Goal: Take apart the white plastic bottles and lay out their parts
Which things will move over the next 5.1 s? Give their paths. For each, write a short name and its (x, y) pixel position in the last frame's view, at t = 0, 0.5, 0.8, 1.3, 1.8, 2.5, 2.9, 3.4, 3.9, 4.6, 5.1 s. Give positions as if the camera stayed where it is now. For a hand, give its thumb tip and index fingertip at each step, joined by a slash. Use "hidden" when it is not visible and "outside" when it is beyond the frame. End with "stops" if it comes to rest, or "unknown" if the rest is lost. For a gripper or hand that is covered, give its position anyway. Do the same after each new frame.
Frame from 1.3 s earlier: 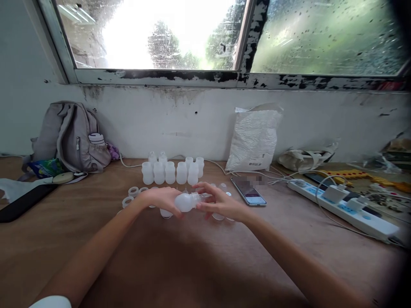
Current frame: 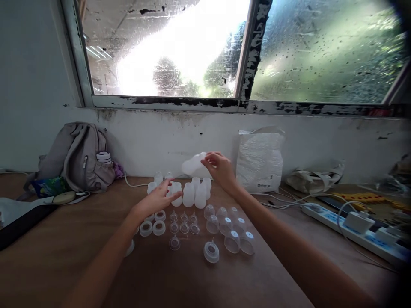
white plastic bottle body: (194, 166) (185, 180) stops
translucent screw ring: (211, 252) (211, 252) (211, 252) (211, 252) (209, 255) (198, 261) (199, 265) (199, 272) (200, 269) (200, 267) (198, 263)
clear silicone nipple: (211, 248) (211, 248) (211, 248) (211, 248) (210, 251) (205, 263) (205, 268) (205, 276) (206, 272) (205, 270) (195, 265)
left hand: (182, 191)/(177, 180) (180, 220)/(175, 215) (178, 220)/(174, 214) (181, 221)/(177, 215) (203, 271)/(202, 259) (207, 281)/(201, 253) (204, 285)/(194, 258) (206, 302)/(194, 274) (209, 293)/(194, 269) (209, 292)/(194, 263) (206, 286)/(192, 258)
right hand: (202, 160)/(203, 162) (183, 173)/(185, 175) (183, 180)/(186, 181) (183, 175)/(184, 175) (209, 250)/(209, 254) (209, 265)/(209, 262) (209, 269)/(209, 267) (208, 282)/(206, 282) (206, 275)/(209, 273) (204, 271)/(209, 264) (208, 272)/(203, 270)

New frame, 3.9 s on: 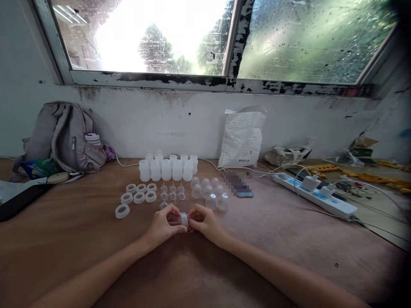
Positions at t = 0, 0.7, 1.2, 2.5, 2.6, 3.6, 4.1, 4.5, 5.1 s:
translucent screw ring: (184, 220) (184, 218) (183, 216) (188, 217) (188, 217) (191, 206) (190, 207) (187, 210) (144, 209)
clear silicone nipple: (187, 220) (187, 218) (180, 215) (183, 218) (182, 218) (175, 209) (174, 206) stops
left hand: (188, 230)/(178, 218) (189, 229)/(179, 214) (186, 227)/(177, 212) (186, 215)/(188, 209) (185, 217)/(187, 209) (174, 213)/(176, 206) (174, 207)/(174, 201) (179, 215)/(183, 204) (142, 214)/(142, 213)
right hand: (187, 220)/(189, 219) (185, 217)/(190, 214) (188, 217)/(185, 218) (188, 216)/(190, 209) (189, 216)/(190, 210) (189, 212)/(190, 200) (188, 214)/(188, 203) (187, 219)/(189, 202) (189, 222)/(185, 208)

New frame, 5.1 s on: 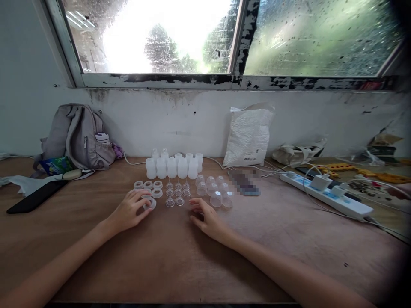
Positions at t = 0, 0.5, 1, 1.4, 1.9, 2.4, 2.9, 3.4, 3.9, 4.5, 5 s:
white plastic bottle body: (165, 159) (165, 159) (165, 159) (165, 159) (165, 159) (165, 159) (165, 159) (166, 161) (188, 162) (190, 204) (186, 204)
clear dome cap: (164, 151) (164, 151) (164, 151) (164, 151) (164, 151) (164, 151) (166, 149) (169, 146) (173, 142) (181, 176) (180, 180)
translucent screw ring: (164, 156) (164, 156) (164, 156) (164, 156) (164, 156) (164, 156) (167, 154) (171, 151) (177, 148) (184, 186) (183, 191)
clear silicone nipple: hidden hidden hidden hidden hidden hidden hidden hidden (173, 143) (182, 180) (181, 184)
left hand: (149, 208)/(149, 208) (142, 208)/(143, 206) (170, 206)/(166, 200) (172, 201)/(169, 198) (170, 200)/(169, 196) (170, 200)/(169, 194) (168, 153)/(165, 152) (170, 152)/(165, 149) (177, 146)/(176, 138) (192, 171)/(193, 168) (187, 174)/(185, 172)
right hand: (194, 217)/(190, 204) (186, 202)/(183, 196) (180, 202)/(182, 198) (180, 201)/(181, 197) (181, 201)/(180, 196) (180, 200)/(180, 195) (183, 196)/(182, 195) (184, 195)/(183, 196) (191, 182)/(185, 187) (186, 202)/(181, 202) (180, 203)/(179, 202)

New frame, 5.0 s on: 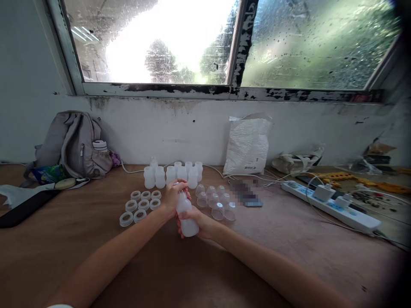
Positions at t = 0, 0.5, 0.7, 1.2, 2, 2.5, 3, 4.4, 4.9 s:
white plastic bottle body: (187, 220) (186, 221) (185, 225) (204, 226) (231, 210) (224, 213) (219, 245) (194, 220) (186, 216)
clear dome cap: (180, 192) (182, 191) (177, 186) (183, 181) (202, 210) (206, 210) hidden hidden (204, 211)
translucent screw ring: (184, 204) (184, 204) (181, 205) (204, 210) (232, 196) (223, 197) (208, 217) (192, 197) (185, 196)
clear silicone nipple: (182, 196) (183, 197) (179, 199) (204, 204) (233, 189) (223, 188) (204, 208) (190, 190) (185, 188)
left hand: (188, 185)/(185, 183) (191, 183)/(188, 183) (180, 173)/(178, 175) (193, 187)/(188, 177) (204, 220)/(198, 207) (204, 215)/(202, 209) (218, 223)/(225, 216) (203, 199)/(202, 182) (193, 228)/(192, 207)
right hand: (180, 217)/(179, 216) (177, 219)/(178, 216) (175, 223)/(178, 216) (194, 226)/(199, 219) (216, 208)/(221, 206) (212, 211)/(218, 209) (209, 245)/(204, 237) (183, 215)/(185, 209) (182, 214)/(181, 205)

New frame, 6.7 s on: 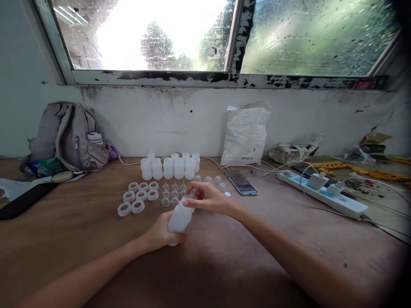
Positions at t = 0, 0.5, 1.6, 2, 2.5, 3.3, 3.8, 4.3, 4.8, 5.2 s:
white plastic bottle body: (179, 222) (177, 225) (173, 205) (174, 143) (163, 155) stops
translucent screw ring: (187, 205) (188, 206) (185, 217) (185, 217) (183, 216) (183, 221) (180, 218) (179, 211) (179, 213) (179, 216)
clear silicone nipple: (191, 198) (191, 200) (186, 214) (186, 214) (184, 212) (181, 214) (179, 216) (184, 212) (184, 213) (185, 216)
left hand: (187, 236)/(184, 225) (186, 236)/(186, 226) (182, 215)/(174, 202) (165, 197)/(165, 191) (185, 233)/(191, 210) (182, 223)/(187, 220) (183, 222)/(181, 209) (182, 221)/(180, 206) (183, 223)/(181, 207) (185, 227)/(183, 210)
right hand: (186, 204)/(187, 199) (195, 203)/(185, 196) (184, 194)/(179, 188) (182, 138)/(184, 140) (161, 149)/(163, 149) (166, 156)/(164, 156) (173, 184)/(174, 187) (184, 211)/(185, 211) (186, 218)/(184, 215) (187, 221)/(184, 221)

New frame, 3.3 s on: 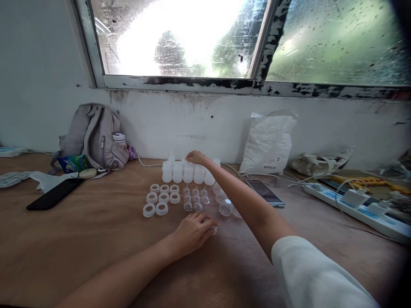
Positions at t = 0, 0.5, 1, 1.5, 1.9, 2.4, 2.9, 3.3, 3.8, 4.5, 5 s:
translucent screw ring: (213, 228) (208, 225) (209, 218) (210, 220) (210, 223) (211, 221) (209, 224) (210, 224) (209, 223) (210, 215) (211, 213)
left hand: (214, 231)/(218, 228) (214, 230)/(210, 216) (216, 229)/(211, 213) (218, 232)/(212, 214) (219, 236)/(214, 217) (219, 233)/(213, 215) (215, 217)/(212, 221) (217, 219)/(213, 221) (217, 220)/(211, 223) (216, 218)/(212, 211) (209, 210)/(210, 208)
right hand: (188, 160)/(186, 160) (202, 189)/(202, 192) (217, 219)/(216, 218) (219, 227)/(216, 223) (220, 229)/(217, 229) (218, 226)/(220, 223) (217, 226)/(216, 220) (218, 225)/(218, 221) (217, 225)/(219, 223) (218, 224)/(216, 210) (215, 224)/(218, 214)

